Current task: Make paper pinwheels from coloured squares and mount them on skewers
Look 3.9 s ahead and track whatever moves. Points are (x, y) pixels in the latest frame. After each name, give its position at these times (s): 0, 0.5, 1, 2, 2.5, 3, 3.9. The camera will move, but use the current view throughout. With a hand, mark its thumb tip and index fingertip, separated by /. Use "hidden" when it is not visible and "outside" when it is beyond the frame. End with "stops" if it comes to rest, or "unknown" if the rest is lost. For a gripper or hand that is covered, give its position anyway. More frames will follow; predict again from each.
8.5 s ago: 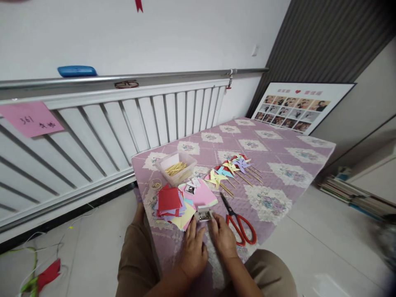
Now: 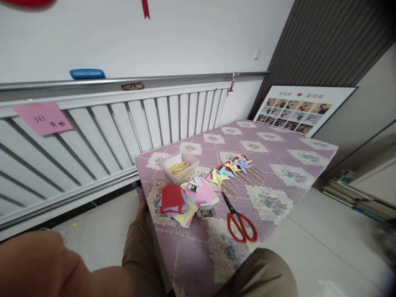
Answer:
red paper square: (172, 196) (172, 196) (172, 196) (172, 193) (181, 202) (195, 228) (195, 221)

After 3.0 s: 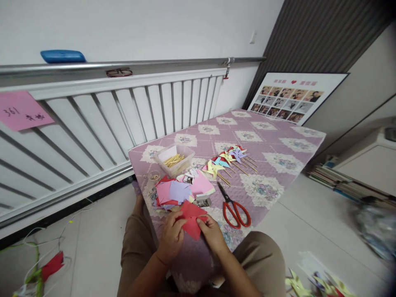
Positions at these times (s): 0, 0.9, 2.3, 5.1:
red paper square: (192, 219) (192, 212) (191, 211) (179, 212)
right hand: (197, 217)/(196, 220) (206, 215)/(203, 220) (199, 222)/(199, 229) (231, 212)/(230, 209)

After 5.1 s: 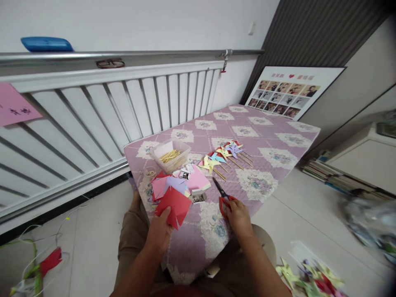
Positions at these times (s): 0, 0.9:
red paper square: (174, 206) (164, 199)
red-handled scissors: (224, 197) (190, 241)
left hand: (172, 205)/(169, 202) (162, 201)/(160, 196)
right hand: (226, 206)/(225, 203) (186, 247)/(181, 237)

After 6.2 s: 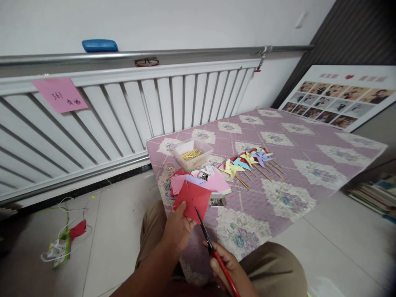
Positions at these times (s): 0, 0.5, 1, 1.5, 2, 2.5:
red paper square: (192, 200) (193, 200) (189, 198) (186, 197) (202, 230) (211, 221)
red-handled scissors: (213, 251) (213, 251) (213, 252) (219, 257) (230, 233) (234, 231)
right hand: (209, 256)/(200, 247) (210, 258)/(202, 246) (209, 257)/(201, 246) (223, 274)/(210, 251) (217, 231)/(218, 218) (219, 224)/(221, 224)

